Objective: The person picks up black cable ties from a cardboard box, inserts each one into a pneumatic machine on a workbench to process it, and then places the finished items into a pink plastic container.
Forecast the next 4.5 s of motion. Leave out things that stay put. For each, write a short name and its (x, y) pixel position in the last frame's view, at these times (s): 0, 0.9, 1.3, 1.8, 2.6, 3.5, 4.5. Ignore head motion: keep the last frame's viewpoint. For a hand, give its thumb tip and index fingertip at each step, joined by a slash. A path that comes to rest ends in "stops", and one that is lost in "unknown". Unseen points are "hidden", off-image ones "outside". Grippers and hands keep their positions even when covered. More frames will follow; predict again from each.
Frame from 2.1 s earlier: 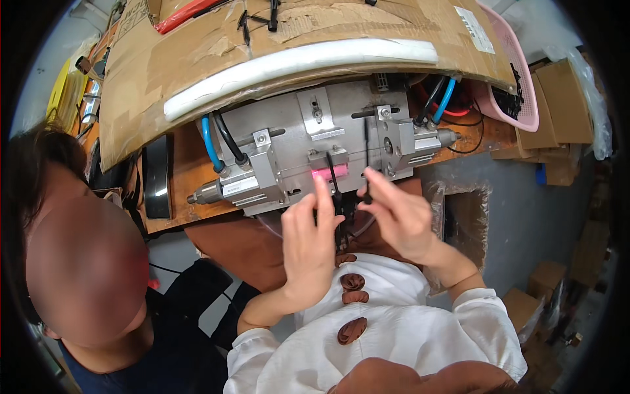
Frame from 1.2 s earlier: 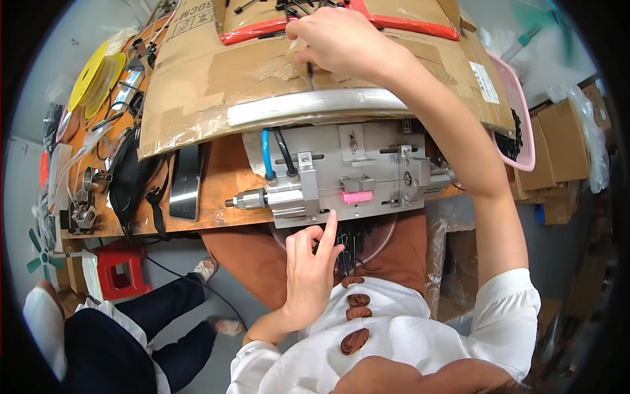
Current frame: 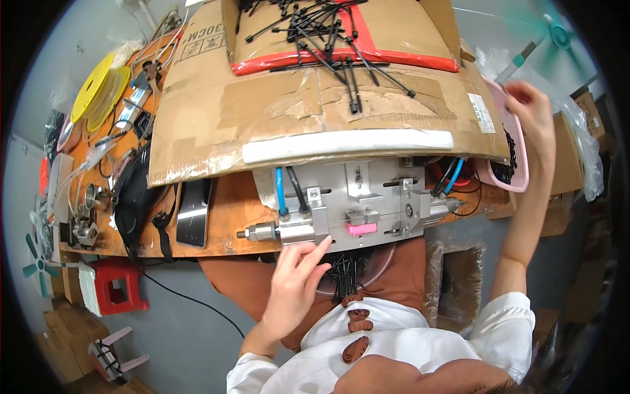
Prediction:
black cable tie: hidden hidden hidden hidden hidden (314, 175) (363, 223)
black cable tie: hidden hidden hidden hidden (349, 29) hidden (424, 229)
left hand: (324, 265)/(328, 237) (386, 100)/(385, 87) (272, 18)/(272, 10) (351, 86)/(357, 67) (320, 40)/(324, 33) (319, 229)/(326, 188) (350, 249)/(368, 212)
right hand: (505, 97)/(503, 89) (401, 103)/(392, 100) (520, 132)/(520, 139) (493, 92)/(494, 89) (378, 24)/(371, 21) (450, 71)/(443, 72) (412, 236)/(428, 202)

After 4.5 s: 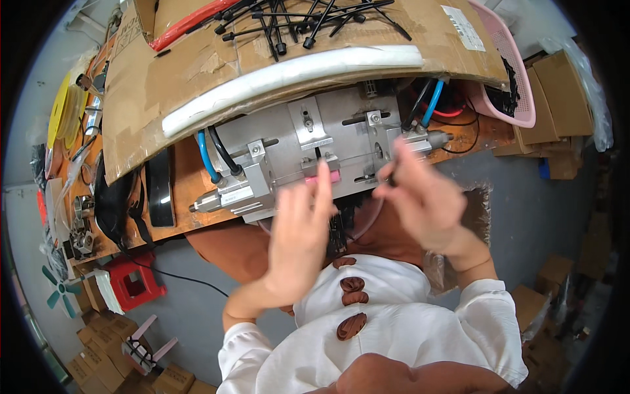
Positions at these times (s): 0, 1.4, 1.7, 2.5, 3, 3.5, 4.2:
black cable tie: (393, 175) (333, 176) hidden hidden hidden hidden hidden
black cable tie: hidden (212, 94) (320, 175) hidden hidden hidden hidden
left hand: (314, 204)/(323, 159) (211, 176)/(189, 112) (323, 221)/(323, 182) (306, 227)/(298, 186) (302, 216)/(295, 171) (254, 61)/(259, 47) (273, 172)/(257, 123)
right hand: (384, 183)/(394, 139) outside unknown

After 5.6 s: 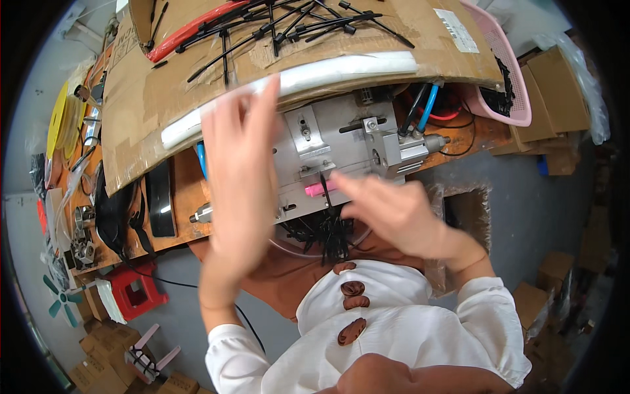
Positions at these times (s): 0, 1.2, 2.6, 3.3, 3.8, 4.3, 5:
black cable tie: hidden (254, 139) (321, 184) hidden hidden hidden hidden
black cable tie: hidden hidden (454, 83) (321, 185) hidden hidden hidden
black cable tie: hidden (272, 33) (272, 33) (272, 33) (262, 41) (172, 78) (322, 184)
left hand: (265, 133)/(278, 78) (276, 201)/(270, 154) (321, 228)/(321, 185) (308, 235)/(304, 188) (255, 47)/(259, 28) (187, 125)/(184, 98) (323, 226)/(323, 182)
right hand: (353, 202)/(336, 166) outside (442, 147)/(446, 120) (331, 225)/(320, 187) (394, 70)/(398, 55) outside (458, 102)/(462, 80)

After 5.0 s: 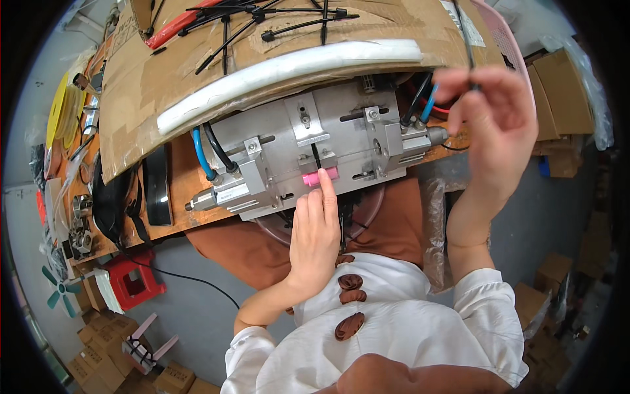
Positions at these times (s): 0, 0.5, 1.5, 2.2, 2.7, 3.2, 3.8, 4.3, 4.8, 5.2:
black cable tie: (466, 41) (320, 173) hidden hidden hidden hidden hidden hidden hidden hidden
black cable tie: (305, 25) (304, 22) (321, 171) hidden hidden hidden hidden hidden hidden hidden
black cable tie: (325, 20) (325, 20) (439, 21) (320, 175) hidden hidden hidden hidden hidden hidden
black cable tie: (227, 43) (227, 43) (227, 43) (281, 49) (323, 171) (327, 179) hidden hidden hidden hidden
black cable tie: (305, 11) (305, 11) (305, 11) (305, 11) (295, 14) (370, 185) (318, 173) (320, 173) hidden hidden
black cable tie: hidden hidden hidden hidden hidden hidden (272, 42) (286, 155) (319, 172) hidden
black cable tie: hidden hidden hidden hidden hidden hidden hidden hidden (432, 18) (323, 172)
left hand: (321, 215)/(322, 170) (271, 36)/(280, 25) (329, 205)/(325, 165) (301, 53)/(280, 42) (328, 217)/(327, 177) (280, 163)/(293, 110) (237, 78)/(246, 62) (302, 206)/(292, 162) (326, 210)/(321, 173) (187, 53)/(198, 42)
right hand: (461, 92)/(466, 70) (332, 213)/(324, 179) (425, 12)/outside (336, 213)/(322, 178) (335, 12)/outside (368, 203)/(370, 182) (335, 212)/(325, 178) outside (430, 36)/(421, 24) (337, 214)/(327, 180)

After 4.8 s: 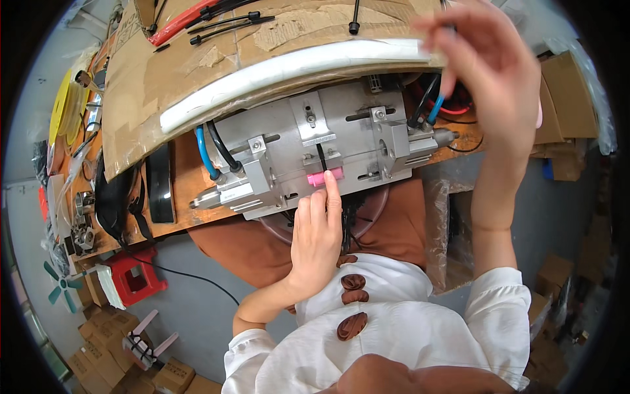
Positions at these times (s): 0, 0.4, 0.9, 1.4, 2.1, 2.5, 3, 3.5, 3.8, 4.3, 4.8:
black cable tie: (446, 20) (329, 172) (328, 182) hidden hidden hidden hidden hidden hidden hidden hidden
black cable tie: (229, 30) (228, 28) (265, 138) (330, 170) hidden hidden hidden hidden hidden hidden hidden
black cable tie: (356, 13) (356, 13) (356, 13) (435, 25) (326, 173) hidden hidden hidden hidden hidden hidden
black cable tie: (224, 23) (224, 23) (224, 23) (224, 23) (242, 36) (326, 171) (327, 175) hidden hidden hidden hidden
left hand: (331, 210)/(327, 172) (192, 48)/(204, 37) (278, 200)/(272, 150) (338, 205)/(330, 171) (252, 46)/(239, 36) (325, 224)/(328, 180) (333, 231)/(335, 189) (346, 212)/(350, 187) (344, 199)/(345, 179) (357, 231)/(359, 218) (359, 235)/(358, 225)
right hand: (442, 38)/(433, 26) (342, 214)/(333, 180) (358, 87)/(351, 54) (419, 46)/(419, 30) (335, 214)/(327, 179) (378, 195)/(391, 144) (400, 195)/(418, 145) (454, 163)/(469, 134) (474, 147)/(484, 118) outside (227, 8)/(223, 7)

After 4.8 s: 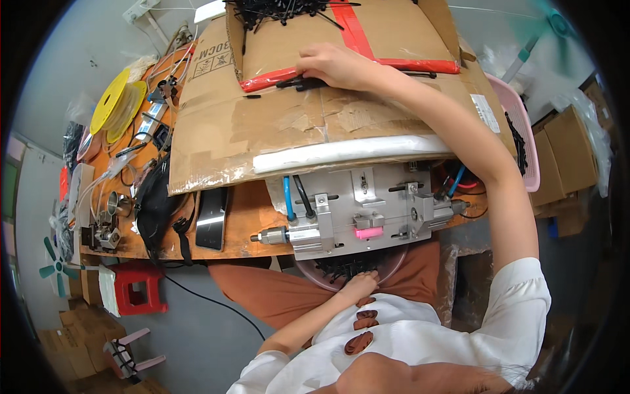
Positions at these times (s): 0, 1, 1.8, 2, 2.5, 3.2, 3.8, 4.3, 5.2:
black cable tie: hidden (329, 108) (297, 134) (316, 185) (365, 229) hidden hidden hidden hidden
black cable tie: hidden hidden (338, 96) (343, 114) (356, 164) (369, 229) (377, 235) hidden hidden
black cable tie: hidden (307, 115) (307, 115) (307, 115) (307, 115) (307, 115) (292, 136) (283, 133) (368, 227)
left hand: (375, 291)/(375, 281) (295, 128)/(301, 113) (293, 180)/(295, 151) (324, 227)/(327, 187) (364, 262)/(370, 230) (297, 158)/(301, 134) (284, 143)/(281, 132) (279, 144)/(277, 133) (368, 259)/(373, 228)
right hand: (305, 76)/(301, 74) (403, 66)/(403, 62) (357, 90)/(354, 86) (363, 61)/(365, 55) (507, 96)/(484, 79) (371, 265)/(372, 234) (409, 128)/(401, 117) (443, 83)/(437, 75) (500, 164)/(498, 151)

